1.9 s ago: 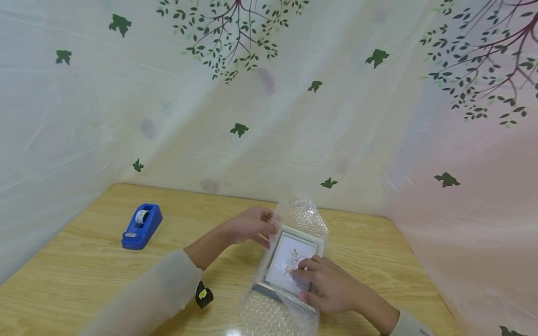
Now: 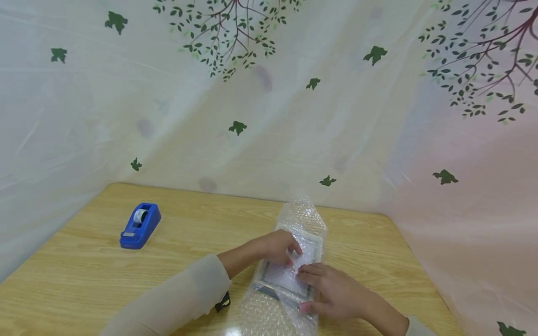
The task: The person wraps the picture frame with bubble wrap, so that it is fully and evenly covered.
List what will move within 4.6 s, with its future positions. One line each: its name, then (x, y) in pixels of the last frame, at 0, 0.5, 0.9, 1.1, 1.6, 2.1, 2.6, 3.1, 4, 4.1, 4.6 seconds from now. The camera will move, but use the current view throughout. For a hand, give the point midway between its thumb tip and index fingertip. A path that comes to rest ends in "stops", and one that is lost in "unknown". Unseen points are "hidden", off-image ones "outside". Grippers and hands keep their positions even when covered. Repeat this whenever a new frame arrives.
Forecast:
left hand: (297, 261) (296, 261) (289, 255) (283, 260) (284, 263) stops
right hand: (299, 291) (303, 284) (303, 284) (303, 284) (302, 284) (303, 283) (311, 258) (324, 223) (314, 209) (312, 209) (310, 206)

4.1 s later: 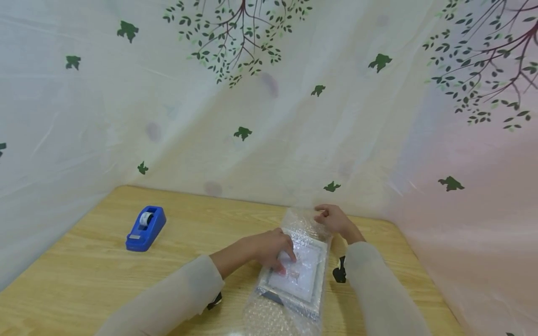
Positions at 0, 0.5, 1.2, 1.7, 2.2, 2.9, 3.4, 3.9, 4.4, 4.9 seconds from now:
right hand: (316, 214) (314, 211) (318, 207) (316, 224) (313, 242) (309, 259) (310, 257) (318, 245) (314, 254) (310, 257)

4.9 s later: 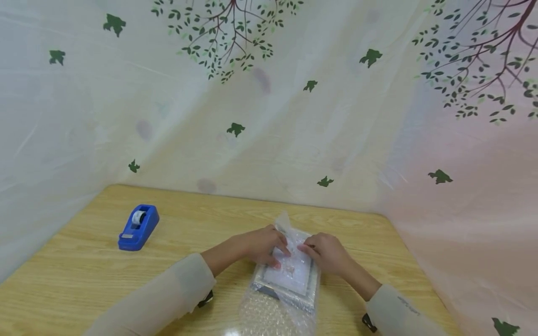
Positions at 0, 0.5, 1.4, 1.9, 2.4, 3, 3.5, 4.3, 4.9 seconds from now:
left hand: (285, 261) (279, 247) (277, 225) (273, 228) (276, 241) (275, 246) (276, 246) (254, 288) outside
right hand: (304, 252) (300, 251) (300, 251) (300, 251) (298, 252) (295, 256) stops

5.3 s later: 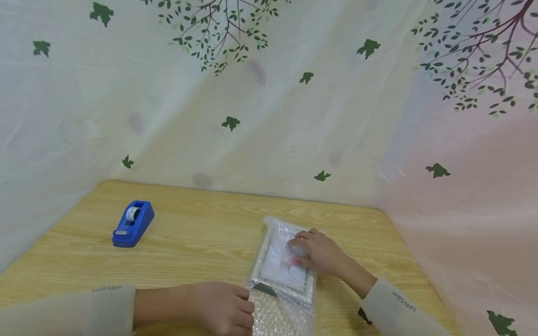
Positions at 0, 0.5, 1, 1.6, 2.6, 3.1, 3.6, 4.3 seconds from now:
left hand: (248, 334) (259, 314) (267, 264) (268, 252) (267, 250) (265, 251) (277, 280) (276, 288)
right hand: (291, 253) (291, 253) (296, 251) (297, 252) (298, 260) stops

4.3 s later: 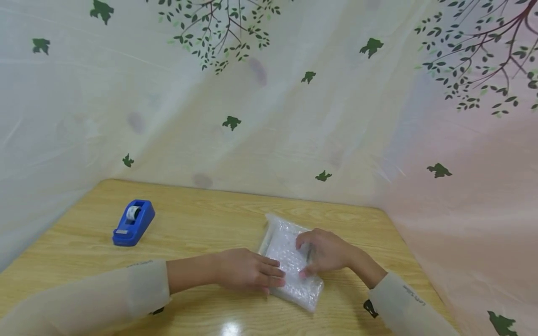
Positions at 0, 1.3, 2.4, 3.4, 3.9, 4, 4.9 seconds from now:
left hand: (277, 287) (275, 253) (274, 254) (276, 258) (276, 258) (277, 258) (240, 234)

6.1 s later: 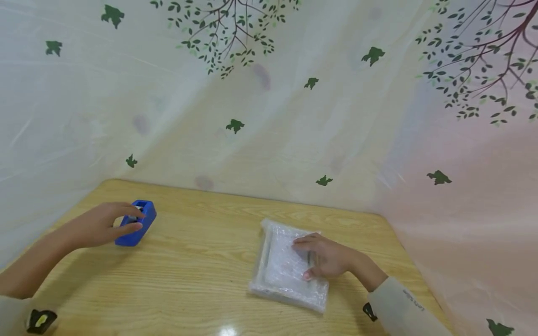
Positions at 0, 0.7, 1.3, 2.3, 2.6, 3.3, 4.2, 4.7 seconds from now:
strip of clear tape: hidden hidden (130, 221) (131, 219) (131, 219) (130, 218) (123, 224) (120, 229)
left hand: (144, 224) (126, 226) (129, 221) (130, 225) (129, 224) (131, 223) (121, 224) (115, 228)

